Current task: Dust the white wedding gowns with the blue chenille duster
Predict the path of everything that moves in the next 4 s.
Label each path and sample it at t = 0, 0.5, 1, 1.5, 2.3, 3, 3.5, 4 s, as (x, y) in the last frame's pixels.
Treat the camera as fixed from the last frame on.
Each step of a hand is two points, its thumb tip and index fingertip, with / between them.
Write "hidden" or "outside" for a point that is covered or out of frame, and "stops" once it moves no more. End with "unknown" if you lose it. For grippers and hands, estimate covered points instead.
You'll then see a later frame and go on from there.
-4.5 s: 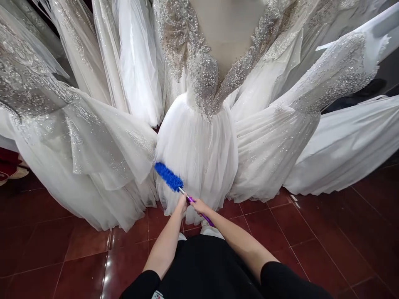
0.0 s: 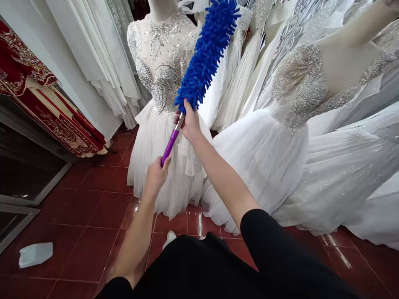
blue chenille duster with purple handle: (189, 96) (170, 112) (188, 124) (180, 87) (140, 109) (120, 84) (119, 89) (113, 96)
left hand: (170, 158)/(167, 166) (146, 142)/(139, 150) (161, 158)/(158, 165) (178, 141)/(176, 150) (144, 154)/(147, 163) (126, 131)/(130, 142) (125, 125)/(131, 137) (132, 138)/(138, 149)
right hand: (185, 100)/(181, 106) (169, 112)/(164, 118) (184, 126)/(180, 131) (173, 91)/(175, 101) (135, 115)/(139, 119) (119, 91)/(126, 94) (126, 98)/(128, 100) (115, 107)/(117, 107)

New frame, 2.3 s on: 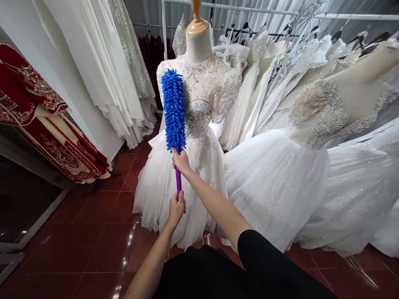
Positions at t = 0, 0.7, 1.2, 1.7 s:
blue chenille duster with purple handle: (176, 140) (159, 118) (154, 121) (149, 128)
left hand: (183, 190)/(184, 199) (164, 165)/(166, 176) (163, 159)/(167, 171) (169, 173)/(175, 184)
right hand: (172, 147)/(174, 150) (154, 123)/(161, 126) (156, 129)/(158, 130) (149, 139)/(152, 140)

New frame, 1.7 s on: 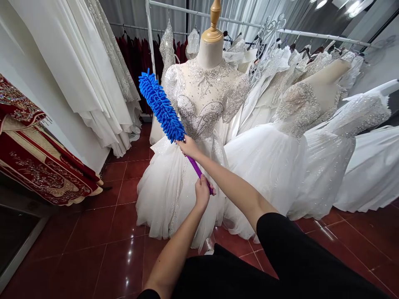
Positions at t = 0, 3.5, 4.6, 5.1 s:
blue chenille duster with purple handle: (175, 131) (240, 154) (207, 147) (213, 165)
right hand: (175, 142)/(178, 142) (235, 161)/(235, 167) (201, 149)/(199, 153) (207, 178)/(203, 183)

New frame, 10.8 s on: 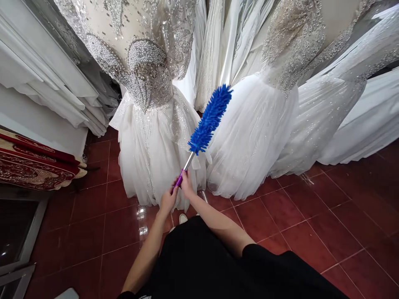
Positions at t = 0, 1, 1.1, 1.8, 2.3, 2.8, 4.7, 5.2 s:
blue chenille duster with purple handle: (198, 144) (204, 175) (205, 177) (168, 169) (156, 155) (162, 188) (193, 186) (169, 156)

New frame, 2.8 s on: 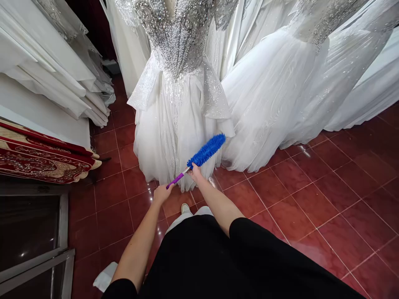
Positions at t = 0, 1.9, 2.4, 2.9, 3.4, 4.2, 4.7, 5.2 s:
blue chenille duster with purple handle: (196, 160) (228, 154) (207, 123) (195, 154) (162, 123) (166, 142) (168, 139) (172, 164)
left hand: (173, 183)/(170, 189) (206, 180)/(202, 186) (192, 161)/(190, 169) (173, 182)/(171, 188) (134, 159)/(131, 164) (134, 173)/(132, 178) (137, 166)/(135, 172) (138, 183)/(134, 188)
right hand: (191, 162)/(191, 161) (227, 157)/(225, 160) (198, 131)/(199, 134) unknown

